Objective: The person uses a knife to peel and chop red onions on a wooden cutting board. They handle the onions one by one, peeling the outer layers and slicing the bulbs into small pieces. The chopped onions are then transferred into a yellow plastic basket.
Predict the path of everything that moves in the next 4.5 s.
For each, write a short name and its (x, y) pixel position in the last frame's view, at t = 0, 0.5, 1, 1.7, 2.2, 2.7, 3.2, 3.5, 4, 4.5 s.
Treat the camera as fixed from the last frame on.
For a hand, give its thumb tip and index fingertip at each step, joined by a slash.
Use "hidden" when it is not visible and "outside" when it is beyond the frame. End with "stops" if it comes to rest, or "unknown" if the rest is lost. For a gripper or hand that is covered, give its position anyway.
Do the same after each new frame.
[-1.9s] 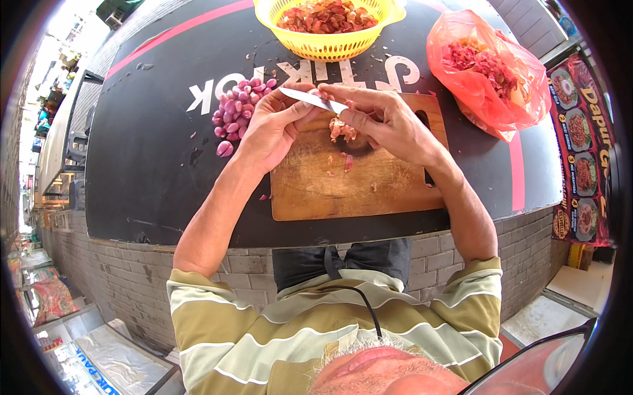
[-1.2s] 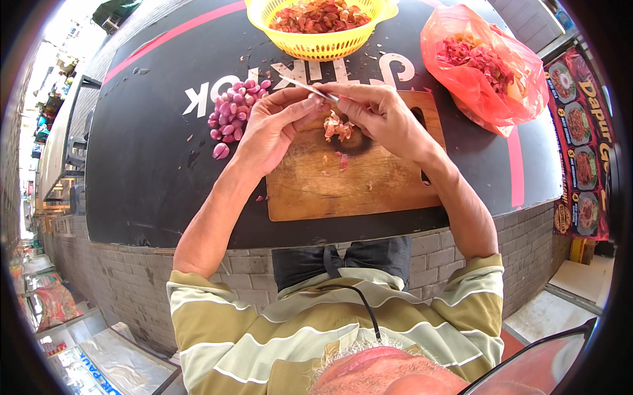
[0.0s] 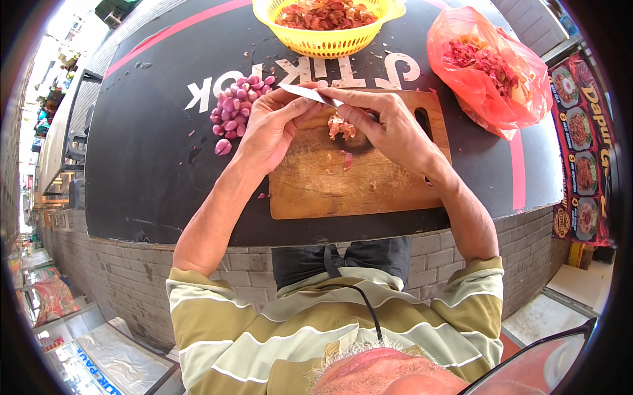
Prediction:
small paring knife: (326, 100) (327, 100) (329, 95) (330, 102) (328, 101) (332, 93) (330, 102) (328, 101) (332, 92) (338, 83)
right hand: (340, 108)/(324, 88) (340, 108)/(322, 86) (341, 101)/(325, 85) (340, 105)/(323, 83) (338, 110)/(323, 85) (344, 103)/(331, 94) (340, 107)/(325, 88) (339, 107)/(325, 94) (344, 99)/(329, 94) (349, 91)/(333, 80)

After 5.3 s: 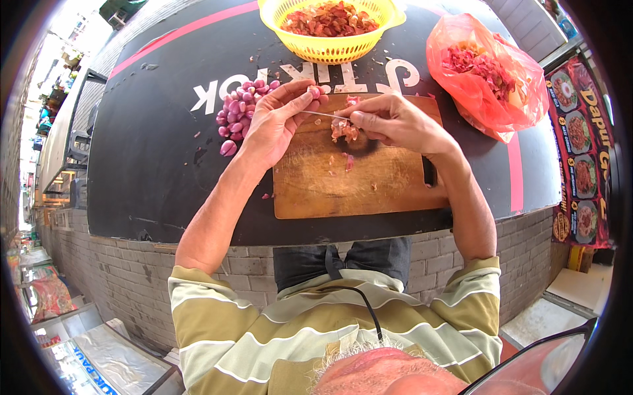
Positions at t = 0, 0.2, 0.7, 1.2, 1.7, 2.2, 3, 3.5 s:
small paring knife: (340, 118) (337, 119) (334, 107) (335, 109) (334, 105) (336, 110) (334, 111) (334, 99)
small purple shallot: (315, 93) (319, 98) (321, 99) (322, 102) stops
left hand: (304, 95)/(313, 83) (310, 99)/(319, 88) (309, 103)/(320, 92) stops
right hand: (349, 117)/(336, 116) (344, 123)/(327, 102) (341, 115)/(328, 92) (343, 117)/(327, 97) (341, 113)/(329, 97) (340, 118)/(326, 98) (340, 119)/(324, 95) (343, 111)/(330, 93)

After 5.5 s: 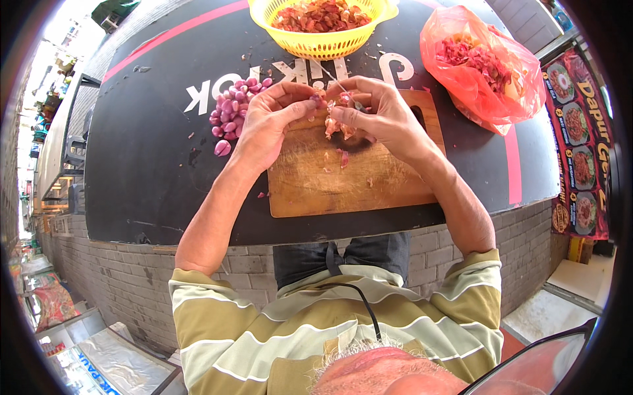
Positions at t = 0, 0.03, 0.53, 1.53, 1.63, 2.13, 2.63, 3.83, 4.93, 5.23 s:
small paring knife: (342, 88) (343, 87) (350, 90) (326, 105) (324, 104) (324, 104) (322, 102) (324, 102) (324, 104) (324, 99)
left hand: (310, 102)/(314, 91) (311, 105)/(316, 93) (315, 108)/(327, 96) (307, 103)/(312, 89) (305, 102)/(309, 88) (303, 102)/(304, 92) (300, 99)/(301, 89) (302, 100)/(303, 90) (300, 102)/(300, 91) (306, 103)/(306, 91)
right hand: (334, 106)/(326, 96) (333, 105)/(329, 98) (342, 102)/(340, 105) (337, 118)/(316, 85) (336, 116)/(315, 85) (331, 112)/(314, 87) (329, 109)/(314, 86) (330, 110)/(317, 87) (327, 115)/(312, 89) (329, 104)/(316, 84)

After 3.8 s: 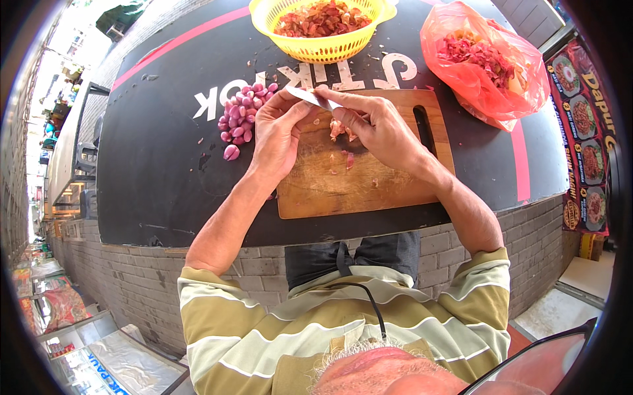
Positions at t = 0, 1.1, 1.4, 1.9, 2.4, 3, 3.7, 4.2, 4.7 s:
small paring knife: (328, 105) (328, 107) (328, 101) (337, 89) (337, 111) (334, 105) stops
left hand: (307, 103)/(308, 94) (306, 105)/(304, 94) (311, 107)/(310, 94) (305, 99)/(312, 86) (303, 96)/(312, 83) (310, 101)/(317, 86) stops
right hand: (334, 112)/(321, 91) (331, 117)/(316, 92) (333, 107)/(320, 88) (346, 97)/(333, 86) (343, 122)/(332, 104) (339, 115)/(324, 89) stops

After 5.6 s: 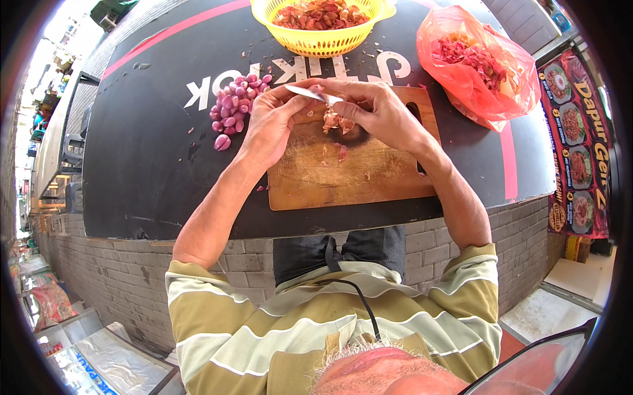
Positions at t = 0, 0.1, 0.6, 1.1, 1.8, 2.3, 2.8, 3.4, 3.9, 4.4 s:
small paring knife: (329, 99) (329, 99) (333, 90) (344, 84) (338, 86) (345, 80) (330, 99) (345, 100) (350, 87) (360, 89)
small purple shallot: (315, 91) (316, 93) (316, 91) (316, 94) (315, 90) (307, 89) (274, 68) (230, 86) (241, 81) hidden
left hand: (305, 95)/(315, 82) (305, 95)/(315, 83) (313, 97)/(316, 83) (317, 96)/(315, 76) (314, 95)/(310, 69) (306, 91)/(303, 69) (264, 67)/(276, 60) (229, 90)/(232, 76) (238, 85)/(237, 83) (230, 78)/(225, 78)
right hand: (333, 106)/(318, 82) (332, 107)/(317, 83) (338, 97)/(322, 82) (345, 90)/(330, 75) (342, 97)/(324, 79) (351, 88)/(335, 75) (346, 107)/(334, 95) (351, 108)/(348, 101) (364, 88)/(361, 86) (373, 90)/(373, 86)

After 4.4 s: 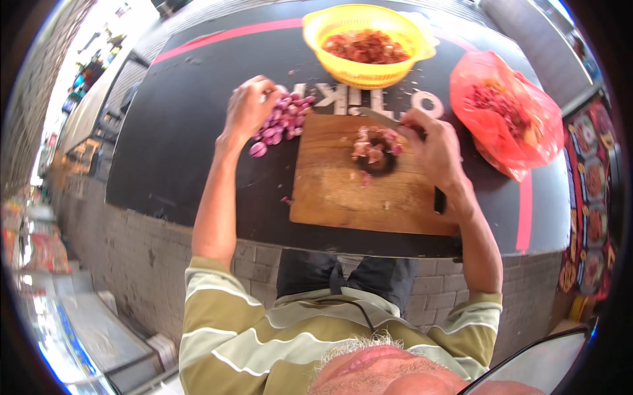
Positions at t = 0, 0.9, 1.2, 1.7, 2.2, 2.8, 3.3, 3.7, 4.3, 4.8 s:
small paring knife: (394, 124) (375, 131) (372, 133) (377, 129) (376, 130) (378, 133) (380, 134) (388, 123) (391, 123) (383, 122)
left hand: (277, 91)/(273, 90) (362, 72)/(359, 72) (361, 70)/(359, 69) (368, 65)/(363, 61) (368, 68)/(369, 58) (365, 67)/(369, 62) (374, 66)/(381, 59) (377, 68)/(376, 59) (366, 68)/(364, 61) (371, 65)/(369, 61)
right hand: (406, 127)/(407, 123) (393, 136)/(388, 128) (387, 139)/(379, 125) (389, 137)/(386, 122) (387, 136)/(386, 125) (388, 140)/(386, 125) (390, 143)/(391, 128) (400, 128)/(405, 125) (396, 138)/(393, 129) (394, 143)/(392, 130)

